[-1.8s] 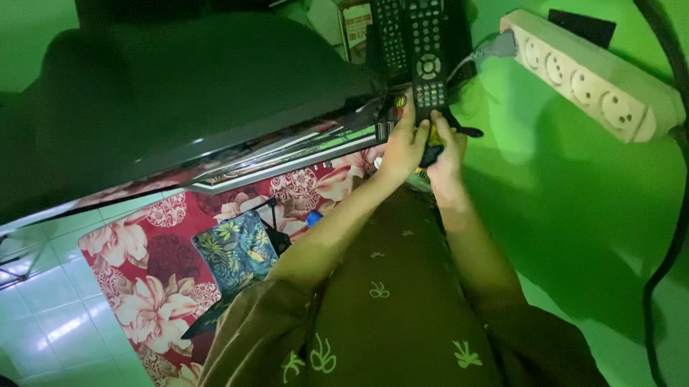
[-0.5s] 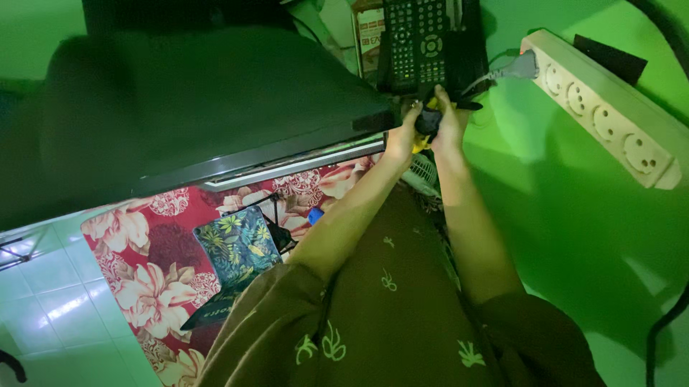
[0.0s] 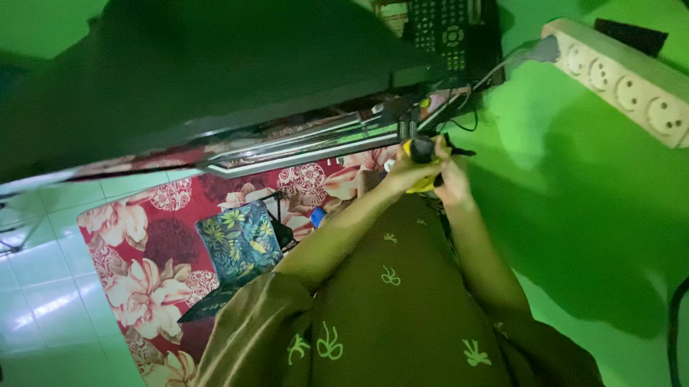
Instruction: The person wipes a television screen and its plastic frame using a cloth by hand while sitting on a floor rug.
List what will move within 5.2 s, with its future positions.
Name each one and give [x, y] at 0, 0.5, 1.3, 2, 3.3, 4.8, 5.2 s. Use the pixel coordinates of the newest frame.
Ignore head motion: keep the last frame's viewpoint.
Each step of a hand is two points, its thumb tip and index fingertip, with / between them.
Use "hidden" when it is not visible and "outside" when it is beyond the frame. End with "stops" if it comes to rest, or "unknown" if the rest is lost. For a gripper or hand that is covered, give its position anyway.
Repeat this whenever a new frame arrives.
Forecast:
yellow cloth with black trim: [422, 163] [358, 170] [319, 178] [312, 201] [308, 184] [314, 192] [321, 187]
left hand: [442, 167]/[424, 142] [349, 171]/[346, 153] [280, 192]/[295, 170] [271, 184]/[270, 176] [246, 206]/[278, 196] [281, 190]/[281, 188] [252, 170]/[290, 161]
right hand: [441, 143]/[425, 146] [371, 160]/[362, 148] [359, 162]/[348, 163] [350, 181]/[349, 181] [343, 168]/[343, 154] [336, 170]/[332, 172] [342, 155]/[339, 159]

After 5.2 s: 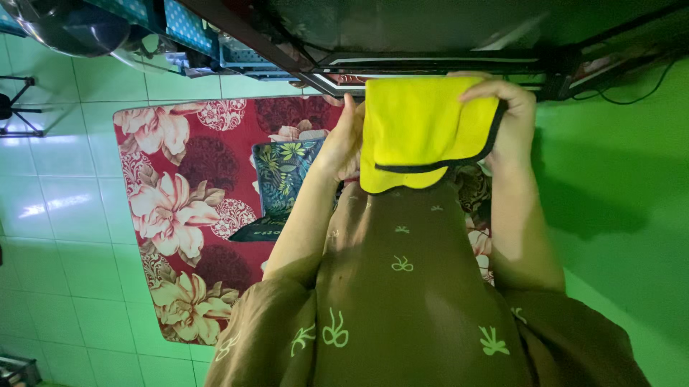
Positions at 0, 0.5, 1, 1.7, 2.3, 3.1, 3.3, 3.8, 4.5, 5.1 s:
yellow cloth with black trim: [425, 129] [425, 132] [420, 132] [415, 120] [425, 115] [436, 124] [424, 124] [443, 139] [394, 36] [495, 58]
left hand: [348, 97]/[386, 95] [381, 148]/[381, 93] [384, 132]/[390, 102] [378, 137]/[385, 105] [381, 144]/[371, 92] [393, 145]/[380, 98] [406, 145]/[389, 104] [410, 154]/[409, 139] [384, 148]/[358, 122] [388, 150]/[355, 121]
right hand: [467, 95]/[466, 98] [461, 108]/[454, 92] [450, 115]/[463, 76] [454, 113]/[449, 96] [457, 121]/[456, 98] [513, 95]/[483, 80] [493, 133]/[450, 100] [454, 136]/[459, 123] [345, 53]/[343, 36] [495, 59]/[509, 38]

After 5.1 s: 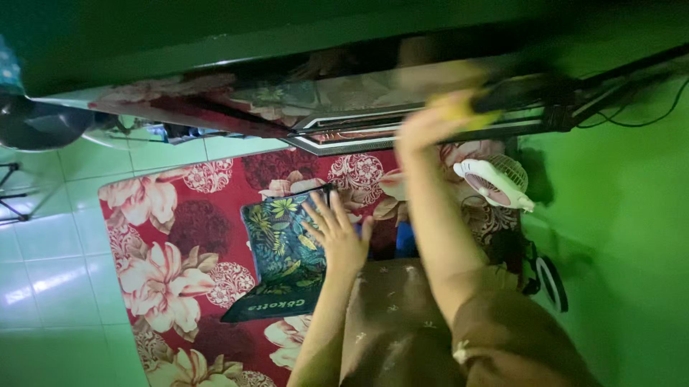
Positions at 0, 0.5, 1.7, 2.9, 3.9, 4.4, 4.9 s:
yellow cloth with black trim: [465, 110] [489, 110] [493, 127] [422, 174] [449, 166] [398, 169] [398, 172]
left hand: [371, 216]/[330, 193] [373, 221]/[334, 192] [387, 231]/[355, 194] [376, 228]/[348, 201] [408, 224]/[385, 197] [402, 225]/[381, 197] [396, 225]/[377, 197]
right hand: [465, 113]/[477, 87] [465, 95]/[489, 79] [519, 115]/[517, 107] [424, 165]/[422, 133] [451, 156]/[468, 130] [401, 162]/[411, 130] [404, 159]/[409, 147]

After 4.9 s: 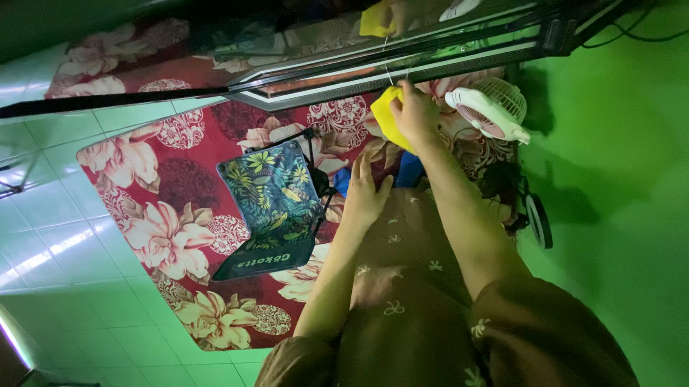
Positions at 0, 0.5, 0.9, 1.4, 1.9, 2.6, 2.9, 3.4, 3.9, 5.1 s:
yellow cloth with black trim: [390, 116] [380, 103] [375, 106] [381, 104] [369, 137] [494, 182] [523, 185] [559, 115] [556, 42] [614, 65]
left hand: [389, 179]/[366, 150] [393, 179]/[368, 151] [389, 180]/[366, 153] [389, 184]/[366, 157] [382, 183]/[358, 158] [449, 161]/[449, 160] [504, 149]/[510, 139] [550, 120]/[565, 88] [524, 133]/[526, 106] [396, 190]/[395, 169]
right hand: [395, 100]/[401, 85] [380, 91]/[391, 76] [375, 87]/[392, 85] [377, 90]/[394, 86] [365, 115]/[382, 119] [498, 162]/[502, 138] [513, 164]/[542, 118] [579, 82]/[575, 77] outside [618, 60]/[649, 46]

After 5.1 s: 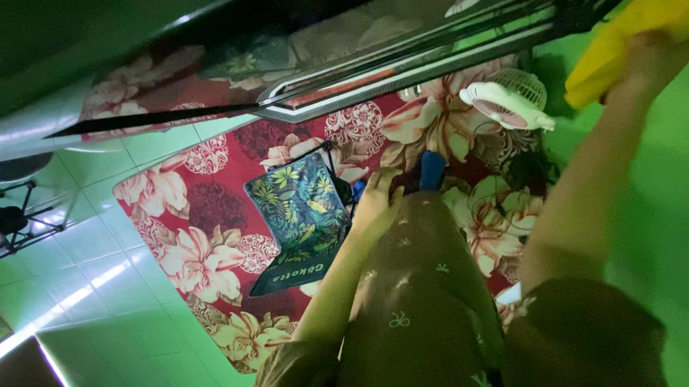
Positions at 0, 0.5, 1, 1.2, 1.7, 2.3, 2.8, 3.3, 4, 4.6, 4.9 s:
yellow cloth with black trim: [619, 45] [463, 69] [485, 63] [515, 82] [424, 155] [405, 193] [497, 46] [427, 88] [393, 101] [416, 97] [341, 116]
left hand: [400, 189]/[397, 168] [403, 198]/[398, 180] [377, 220]/[379, 197] [392, 205]/[389, 190] [387, 173]/[380, 152] [403, 185]/[400, 156] [396, 194]/[385, 172] [365, 198]/[357, 180] [378, 199]/[370, 179] [375, 206]/[373, 184] [363, 206]/[353, 185]
right hand: [623, 40]/[654, 22] [471, 62]/[492, 47] [459, 77]/[453, 55] [521, 70]/[533, 46] [452, 153]/[453, 108] [415, 216]/[394, 177] [466, 67]/[500, 47] [408, 112]/[407, 90] [382, 110]/[386, 83] [405, 102]/[407, 78] [336, 127]/[322, 107]

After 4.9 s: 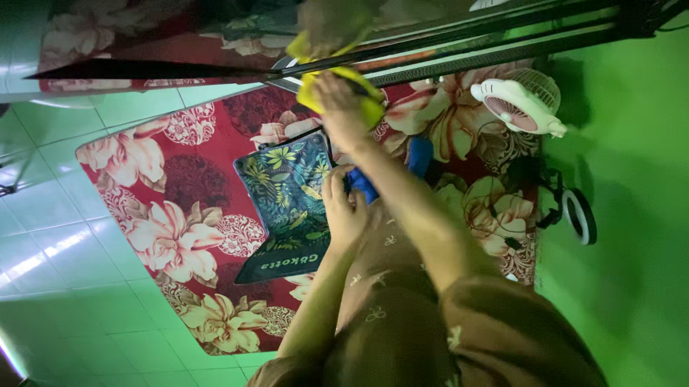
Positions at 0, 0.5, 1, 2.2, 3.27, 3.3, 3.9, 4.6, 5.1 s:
yellow cloth with black trim: [342, 95] [520, 54] [375, 94] [494, 51] [443, 71] [429, 76] [433, 88] [295, 115] [453, 92]
left hand: [357, 191]/[350, 169] [361, 191]/[350, 170] [357, 191]/[351, 168] [363, 191]/[354, 169] [365, 186]/[351, 166] [366, 187]/[350, 167] [369, 186]/[355, 164] [367, 195]/[354, 177] [371, 197]/[363, 174]
right hand: [335, 106]/[323, 82] [538, 38]/[564, 14] [378, 90]/[401, 52] [497, 52]/[517, 35] [448, 72]/[460, 49] [432, 77]/[443, 53] [454, 77]/[453, 65] [308, 104]/[308, 88] [466, 88]/[468, 65]

